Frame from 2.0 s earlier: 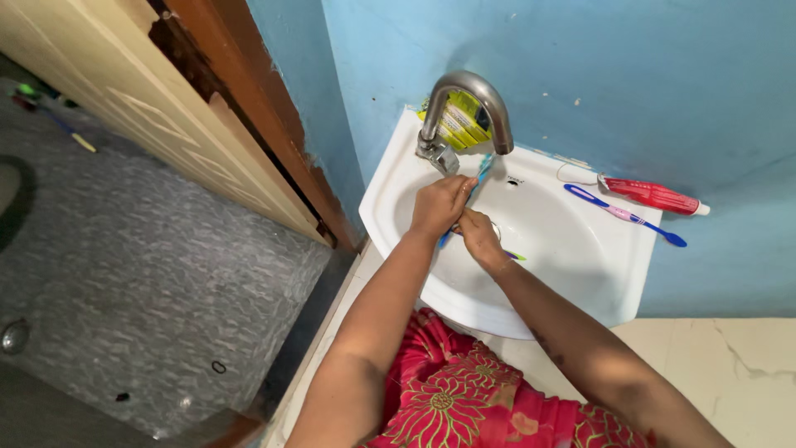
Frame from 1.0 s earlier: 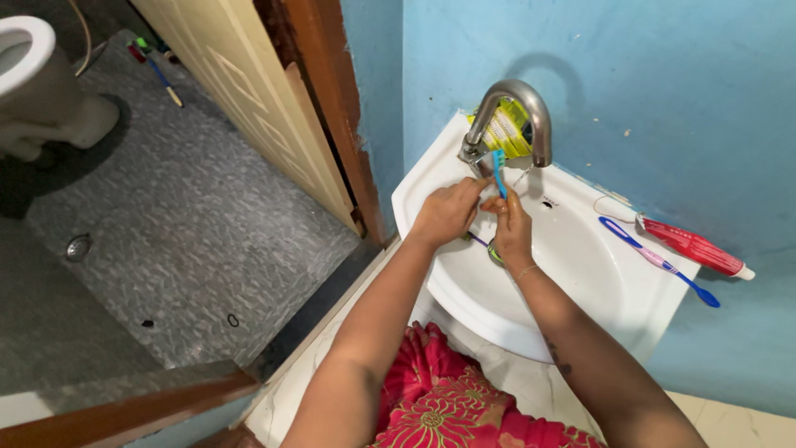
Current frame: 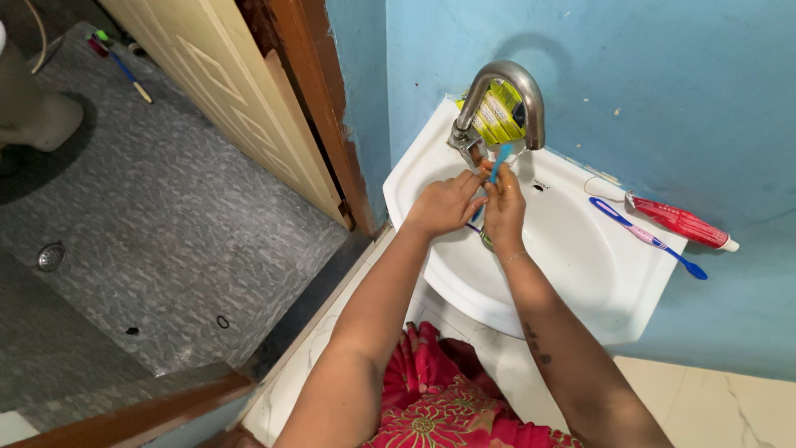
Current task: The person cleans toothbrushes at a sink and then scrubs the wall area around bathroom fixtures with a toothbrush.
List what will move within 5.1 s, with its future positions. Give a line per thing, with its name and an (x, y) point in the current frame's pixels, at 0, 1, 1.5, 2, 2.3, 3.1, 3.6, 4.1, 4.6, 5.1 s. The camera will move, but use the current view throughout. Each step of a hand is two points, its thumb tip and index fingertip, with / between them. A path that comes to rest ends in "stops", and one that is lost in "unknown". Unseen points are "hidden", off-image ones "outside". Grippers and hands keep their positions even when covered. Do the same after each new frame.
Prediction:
light blue and dark blue toothbrush: (490, 183) (502, 191) (502, 198) (505, 199) (509, 197) stops
left hand: (482, 201)/(483, 173) (481, 190)/(480, 155) (483, 197)/(492, 168) (513, 181)/(515, 144) (534, 161)/(542, 136) (529, 155)/(526, 151) (532, 162)/(525, 155) (534, 156)/(527, 156) (533, 161)/(537, 161) (534, 168)/(536, 157)
right hand: (489, 184)/(495, 160) (500, 201)/(497, 170) (507, 205)/(504, 195) (493, 221)/(510, 192) (497, 214)/(501, 199) (486, 218)/(489, 210) (492, 216)/(494, 206) (484, 220)/(483, 212) (479, 220)/(481, 217) (491, 209)/(491, 208)

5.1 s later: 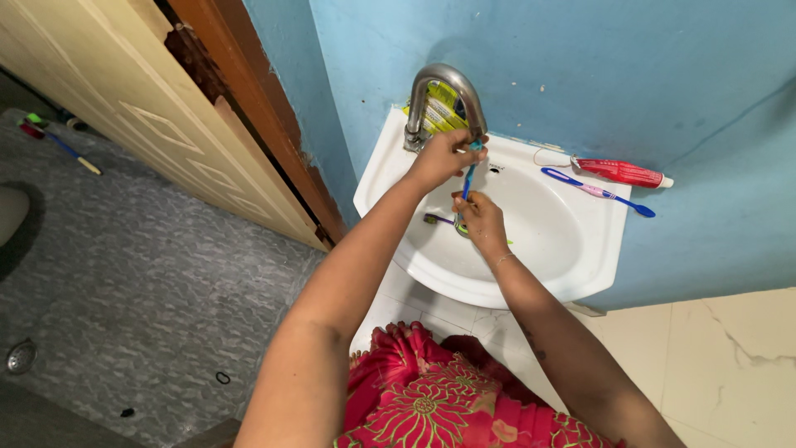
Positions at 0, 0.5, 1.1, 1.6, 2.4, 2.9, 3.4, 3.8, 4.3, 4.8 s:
light blue and dark blue toothbrush: (468, 182) (461, 181) (467, 183) (461, 181) (459, 195) (458, 203) stops
left hand: (483, 153)/(483, 143) (477, 158)/(460, 155) (476, 157)/(472, 151) (477, 149)/(453, 146) (461, 164)/(461, 148) (449, 196)/(450, 173) (454, 188)/(449, 178) (461, 180)/(453, 188) (463, 185)/(462, 173) (466, 179)/(465, 179)
right hand: (457, 199)/(456, 199) (453, 201)/(449, 193) (463, 198)/(454, 190) (454, 199)/(450, 195) (456, 197)/(451, 195) (455, 203)/(458, 190) (459, 205)/(457, 190) (486, 185)/(483, 178) (480, 141)/(475, 134) (471, 142)/(466, 136)

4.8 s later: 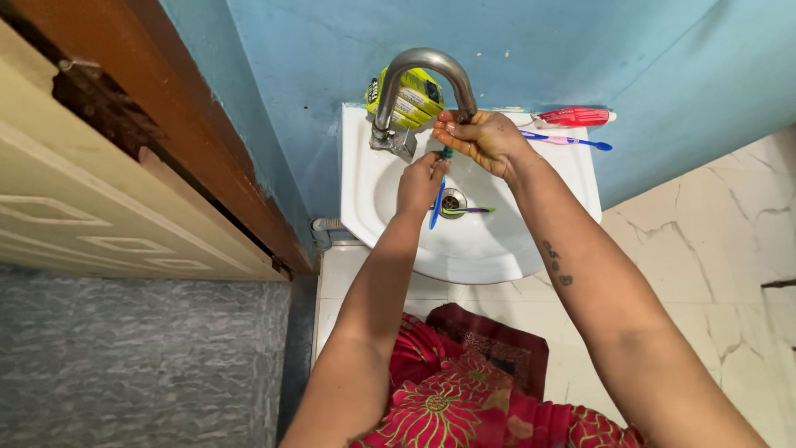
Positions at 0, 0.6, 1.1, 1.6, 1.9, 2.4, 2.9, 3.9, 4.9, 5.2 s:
light blue and dark blue toothbrush: (440, 189) (440, 181) (441, 179) (434, 178) (435, 188) (438, 182) (447, 183) (447, 174) (457, 155) (502, 145)
left hand: (446, 162)/(442, 162) (446, 159)/(443, 150) (447, 161)/(437, 161) (438, 166)/(431, 156) (430, 170)/(426, 147) (434, 167)/(432, 150) (453, 163)/(447, 148) (440, 153)/(446, 134) (453, 160)/(454, 150) (479, 131)/(483, 123)
right hand: (452, 124)/(443, 119) (464, 142)/(456, 139) (444, 133)/(436, 131) (449, 135)/(437, 133) (442, 157)/(431, 156) (451, 120)/(437, 117) (463, 106)/(453, 107) (454, 191)/(447, 168) (467, 167)/(459, 159) (519, 157)/(516, 140)

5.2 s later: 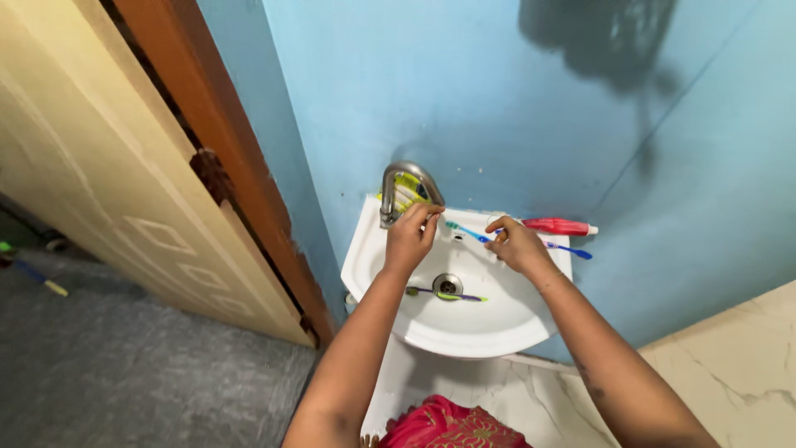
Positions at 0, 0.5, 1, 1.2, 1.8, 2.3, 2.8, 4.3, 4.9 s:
light blue and dark blue toothbrush: (480, 238) (614, 129) outside outside outside outside outside hidden hidden
pink and blue toothbrush: (542, 244) (542, 244) (542, 244) (542, 244) (542, 244) (542, 244) (542, 244) (456, 258) (445, 255)
left hand: (436, 215)/(440, 210) (494, 108)/(508, 93) outside outside outside outside outside (433, 266)/(434, 257) (440, 264)/(442, 258)
right hand: (490, 248)/(491, 235) (665, 138)/(659, 115) outside outside outside outside outside (452, 246)/(454, 234) (434, 236)/(434, 234)

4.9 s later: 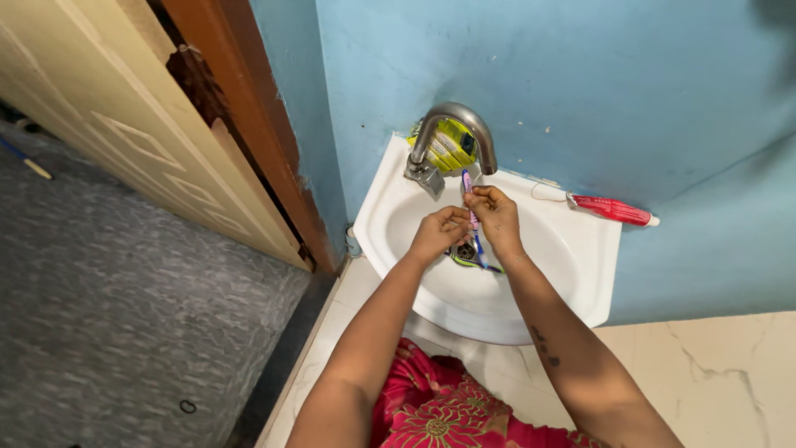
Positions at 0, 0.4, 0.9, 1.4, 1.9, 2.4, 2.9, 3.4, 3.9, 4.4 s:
pink and blue toothbrush: (473, 215) (467, 208) (467, 211) (469, 199) (463, 199) (453, 211) (444, 201) (458, 208) stops
left hand: (466, 227)/(469, 220) (468, 220)/(467, 211) (469, 214)/(464, 203) (466, 209)/(460, 201) (465, 209)/(458, 196) (457, 212)/(456, 202) (453, 206)/(453, 199) (462, 218)/(448, 181) (462, 208)/(459, 195) (462, 204)/(461, 190)
right hand: (468, 196)/(468, 192) (473, 198)/(471, 193) (464, 239)/(466, 228) (450, 237)/(447, 229) (452, 235)/(447, 235) (466, 226)/(460, 218) (461, 231)/(454, 224) (468, 224)/(465, 249) (452, 239)/(440, 234) (439, 256)/(431, 243)

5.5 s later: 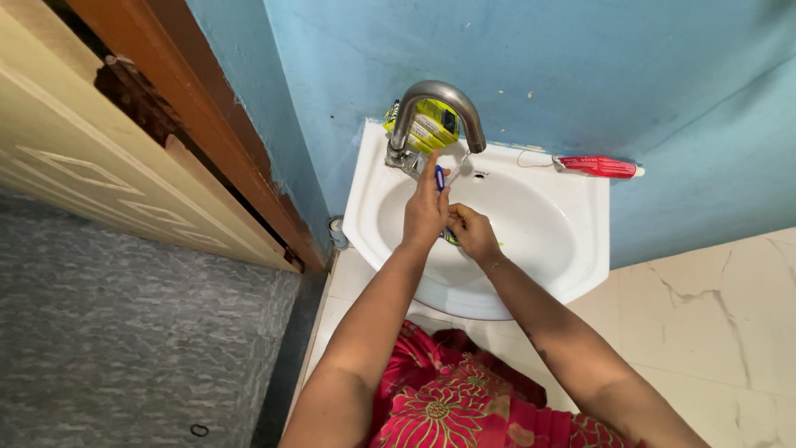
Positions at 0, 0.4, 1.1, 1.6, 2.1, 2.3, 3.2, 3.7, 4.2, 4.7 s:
pink and blue toothbrush: (442, 197) (447, 208) (450, 201) (441, 197) (443, 192) (449, 195) (451, 196) (448, 179) stops
left hand: (449, 188)/(440, 156) (436, 178)/(435, 168) (456, 196)/(452, 176) (446, 192)/(441, 167) (447, 194)/(444, 166) (449, 196)/(445, 178) (465, 202)/(448, 200) (451, 197)/(444, 173) (458, 199)/(452, 186) (462, 164)/(462, 147)

